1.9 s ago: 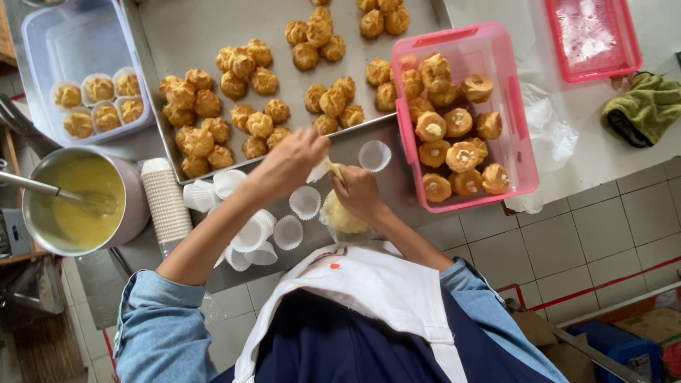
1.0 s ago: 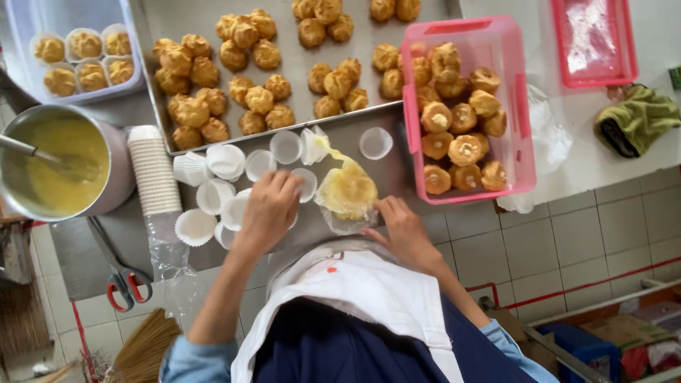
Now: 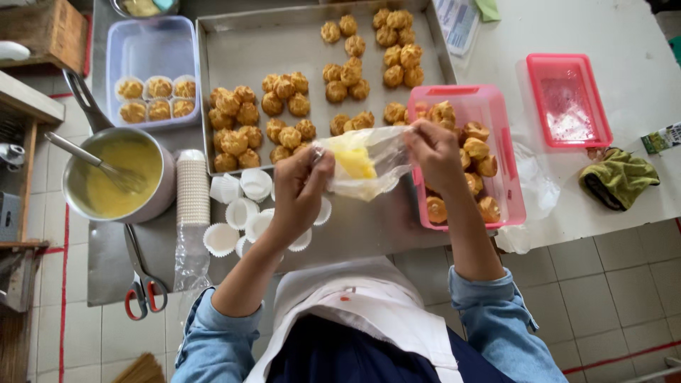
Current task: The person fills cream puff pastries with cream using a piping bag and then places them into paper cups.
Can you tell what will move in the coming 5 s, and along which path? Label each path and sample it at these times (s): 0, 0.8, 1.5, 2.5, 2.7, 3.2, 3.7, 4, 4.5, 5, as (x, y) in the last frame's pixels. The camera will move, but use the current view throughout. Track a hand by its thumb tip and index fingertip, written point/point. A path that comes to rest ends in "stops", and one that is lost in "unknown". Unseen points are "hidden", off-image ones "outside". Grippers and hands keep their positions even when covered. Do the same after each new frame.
clear piping bag of yellow cream: (360, 163) (333, 121) (329, 152) (353, 157) (350, 163) (365, 171) (347, 180) (343, 164) (382, 176) (448, 169)
left hand: (327, 159)/(326, 179) (242, 110)/(248, 108) (340, 143)/(331, 121) (341, 153)/(341, 170) (338, 165)/(352, 151) (341, 185)/(351, 198) (325, 177)/(330, 184) (358, 178)/(353, 178) (368, 173)/(360, 143) (370, 80)/(373, 34)
right hand: (412, 133)/(409, 143) (401, 83)/(402, 108) (317, 103)/(327, 113) (369, 141)/(350, 137) (365, 140)/(346, 140) (361, 157)/(357, 145) (353, 160)/(342, 159) (367, 175)/(386, 149) (361, 182)/(365, 166) (454, 142)/(428, 159)

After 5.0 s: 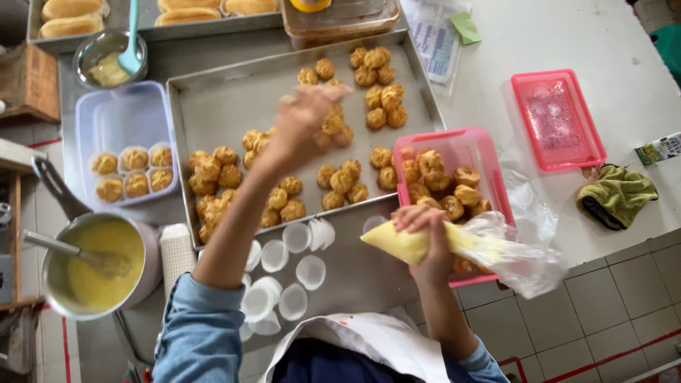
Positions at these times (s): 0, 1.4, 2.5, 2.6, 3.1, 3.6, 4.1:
clear piping bag of yellow cream: (436, 243) (485, 275) (384, 292) (374, 288) (364, 271) (368, 278) (360, 280)
golden cream puff: (308, 78) (363, 245) (348, 232) (348, 232) (342, 228) (348, 231) (346, 246)
left hand: (346, 138)/(344, 91) (378, 273)/(373, 227) (331, 276)/(332, 258) (332, 273)/(333, 259) (335, 230)/(340, 214) (347, 236)/(359, 216) (346, 264)/(361, 240)
right hand: (440, 216)/(415, 232) (530, 239)/(474, 266) (374, 319)/(377, 310) (367, 321)/(366, 307) (347, 278)/(373, 253) (350, 281)/(362, 259) (347, 270)/(357, 270)

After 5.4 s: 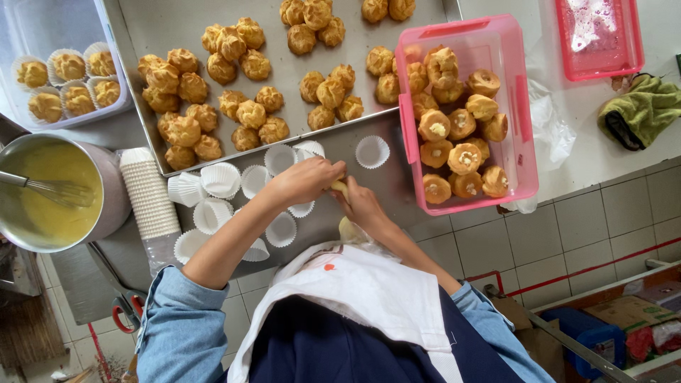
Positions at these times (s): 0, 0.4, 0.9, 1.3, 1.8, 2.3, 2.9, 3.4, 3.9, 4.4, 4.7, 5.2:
golden cream puff: (334, 179) (332, 179) (323, 165) (339, 165) (505, 162) stops
golden cream puff: (434, 126) (434, 126) (434, 126) (434, 126) (434, 126) (434, 126) (434, 126) (442, 137) (352, 179) (324, 183) (297, 182) (141, 90)
white paper cup: (372, 151) (372, 151) (372, 151) (372, 151) (372, 151) (372, 151) (344, 170) (339, 166) (332, 171) (319, 170) (298, 169) (151, 94)
left hand: (331, 189)/(334, 176) (332, 191)/(331, 175) (319, 183)/(328, 163) (348, 190)/(359, 156) (373, 195)/(370, 141) (279, 156)/(269, 139) (320, 174)/(326, 148) (323, 175)/(321, 147) (325, 179)/(319, 149) (312, 173)/(328, 158) (287, 168)/(303, 154) (184, 109)/(135, 60)
right hand: (334, 192)/(342, 185) (332, 191)/(340, 190) (332, 191)/(337, 192) (356, 195)/(368, 156) (498, 171)/(525, 151) (471, 172)/(475, 157) (351, 202)/(352, 184) (429, 153)/(453, 118) (352, 199)/(359, 165) (327, 200)/(321, 181) (299, 194)/(291, 177) (313, 157)/(311, 128)

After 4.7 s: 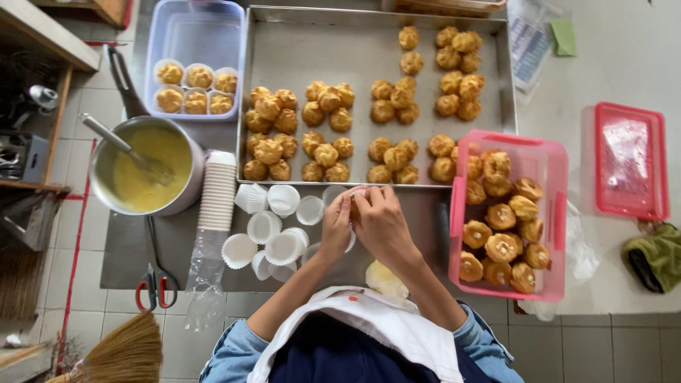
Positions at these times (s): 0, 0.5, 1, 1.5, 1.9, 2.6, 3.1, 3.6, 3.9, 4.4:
golden cream puff: (354, 207) (272, 102) (220, 51) (228, 54) stops
golden cream puff: (501, 247) (501, 247) (501, 247) (501, 247) (501, 247) (501, 247) (496, 240) (412, 222) (399, 209) (361, 180)
white paper cup: (354, 199) (273, 106) (221, 55) stops
white paper cup: hidden hidden hidden (353, 194) (353, 194) (351, 209) (371, 199) (397, 214) (395, 205) (361, 183)
left hand: (348, 194)/(363, 188) (292, 124)/(273, 81) (229, 67)/(224, 42) (239, 66)/(238, 46) (239, 59)/(233, 29) (350, 202)/(358, 206) (344, 205)/(342, 199) (387, 206)/(390, 200) (387, 197)/(383, 196) (360, 219)/(372, 156)
right hand: (355, 216)/(354, 200) (387, 184)/(395, 161) (460, 199)/(466, 184) (473, 195)/(477, 182) (504, 209)/(511, 197) (515, 223)/(527, 212) (477, 244)/(513, 229) (403, 238)/(427, 207) (390, 219)/(415, 191) (376, 182)/(384, 169)

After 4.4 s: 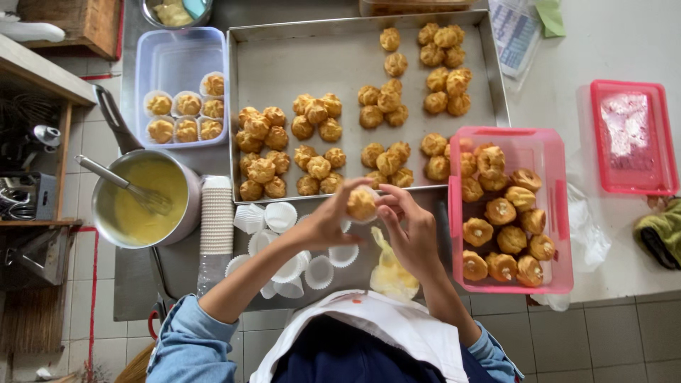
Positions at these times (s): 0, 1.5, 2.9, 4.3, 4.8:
golden cream puff: (361, 203) (186, 79) stops
golden cream puff: (477, 231) hidden (403, 244) (362, 204) (359, 192)
white paper cup: (361, 207) (187, 81) stops
white paper cup: hidden (369, 189) (382, 233) (363, 200) (359, 187)
left hand: (365, 243)/(369, 180) (277, 97)/(280, 83) (373, 249)/(410, 219) (345, 199)/(359, 187) (349, 215)/(356, 160)
right hand: (376, 206)/(383, 190) (459, 195)/(461, 183) (397, 264)/(408, 229) (359, 221)/(377, 195) (351, 205)/(364, 178)

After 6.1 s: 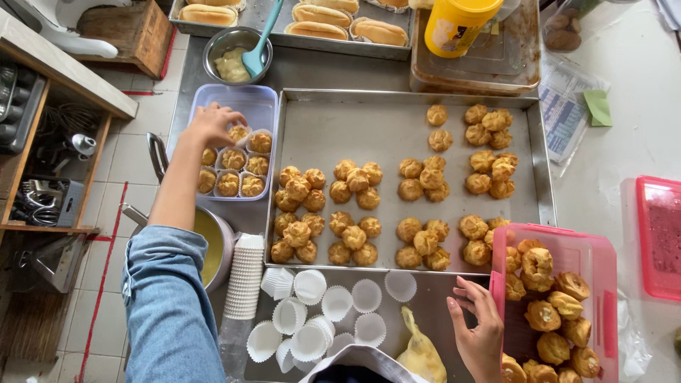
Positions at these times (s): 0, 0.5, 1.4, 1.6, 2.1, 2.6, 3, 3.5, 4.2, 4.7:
golden cream puff: (237, 134) (236, 125) (243, 144) (246, 149) (246, 149) (246, 149) (246, 149) (246, 149) (246, 149) hidden
golden cream puff: (543, 316) (543, 316) (543, 316) (543, 316) (543, 316) (520, 354) (459, 336) (432, 313) (340, 173) (267, 123)
white paper cup: (239, 137) (238, 128) (245, 145) (247, 150) (247, 150) (247, 150) (247, 150) (247, 150) (247, 150) hidden
white paper cup: (400, 284) (400, 284) (400, 284) (400, 284) (422, 298) (445, 331) (453, 332) (429, 317) (343, 174) (268, 125)
left hand: (234, 145)/(242, 126) (237, 136)/(236, 115) (255, 137)/(251, 112) (342, 201)/(346, 198) (404, 309)/(414, 305) (449, 355)/(450, 326) (454, 357)/(464, 319) (427, 333)/(435, 292) (348, 192)/(344, 163) (274, 133)/(277, 109)
right hand: (451, 300)/(459, 279) (455, 298)/(459, 280) (473, 298)/(477, 280) (524, 324)/(531, 308) (522, 332)/(565, 332) (523, 378)/(543, 348) (453, 357)/(475, 337) (440, 340)/(452, 326) (454, 336)/(460, 318) (495, 324)/(502, 307)

